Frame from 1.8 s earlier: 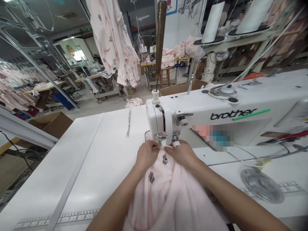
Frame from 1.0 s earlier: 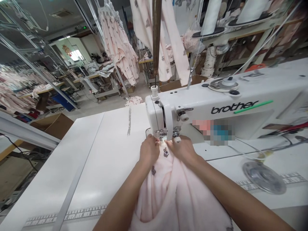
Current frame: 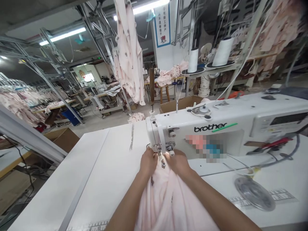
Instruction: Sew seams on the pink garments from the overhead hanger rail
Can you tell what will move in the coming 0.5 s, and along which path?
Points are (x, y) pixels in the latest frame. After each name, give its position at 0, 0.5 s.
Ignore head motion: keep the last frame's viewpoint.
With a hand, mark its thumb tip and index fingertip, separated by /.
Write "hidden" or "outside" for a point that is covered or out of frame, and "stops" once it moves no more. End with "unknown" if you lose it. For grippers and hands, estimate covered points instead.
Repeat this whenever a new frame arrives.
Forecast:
right hand: (166, 154)/(167, 158) (171, 149)/(169, 153)

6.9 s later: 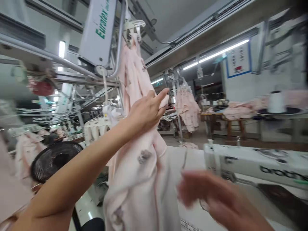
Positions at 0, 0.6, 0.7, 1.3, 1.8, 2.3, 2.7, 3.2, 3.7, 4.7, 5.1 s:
pink printed fleece garment: (142, 180) (210, 221) (208, 226) outside outside outside outside (216, 229) (218, 230) outside outside
left hand: (165, 105)/(167, 89) (178, 190)/(179, 167) (186, 210)/(186, 180) (211, 225)/outside (218, 225)/(224, 214) (211, 216)/(214, 202) (208, 201)/(210, 194) (215, 190)/(217, 197) (212, 185)/(214, 188) (210, 184)/(214, 187) (211, 182)/(212, 185)

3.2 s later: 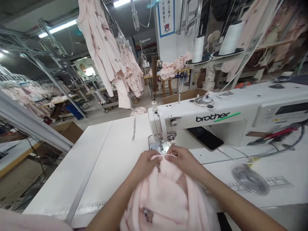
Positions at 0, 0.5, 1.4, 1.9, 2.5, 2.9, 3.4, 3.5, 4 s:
pink printed fleece garment: (166, 199) (166, 188) (169, 192) (170, 196) (169, 193) (169, 188) (169, 188) (168, 187) (166, 180)
left hand: (161, 158)/(163, 163) (158, 148)/(160, 149) (157, 147)/(159, 148) (157, 145)/(158, 147) (157, 145)/(158, 147) (157, 145)/(159, 145) (157, 145)/(159, 147) stops
right hand: (167, 157)/(170, 160) (168, 147)/(169, 150) (168, 145)/(169, 149) (167, 144)/(168, 148) (167, 144)/(168, 148) (168, 143)/(169, 150) (170, 142)/(170, 148) (170, 141)/(169, 148) (170, 147)/(168, 148)

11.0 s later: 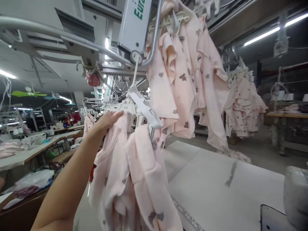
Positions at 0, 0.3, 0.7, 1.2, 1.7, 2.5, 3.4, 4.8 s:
pink printed fleece garment: (113, 173) (141, 160) (247, 214) outside outside outside outside outside
left hand: (126, 111)/(122, 120) (203, 78)/(189, 73) (223, 138)/(215, 130) outside outside outside outside (283, 226)/(285, 229)

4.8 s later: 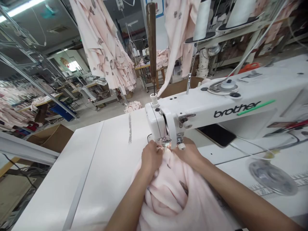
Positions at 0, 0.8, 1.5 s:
pink printed fleece garment: (173, 196) (176, 201) (175, 191)
left hand: (158, 149)/(158, 150) (158, 145)/(157, 145) (158, 146)/(159, 141)

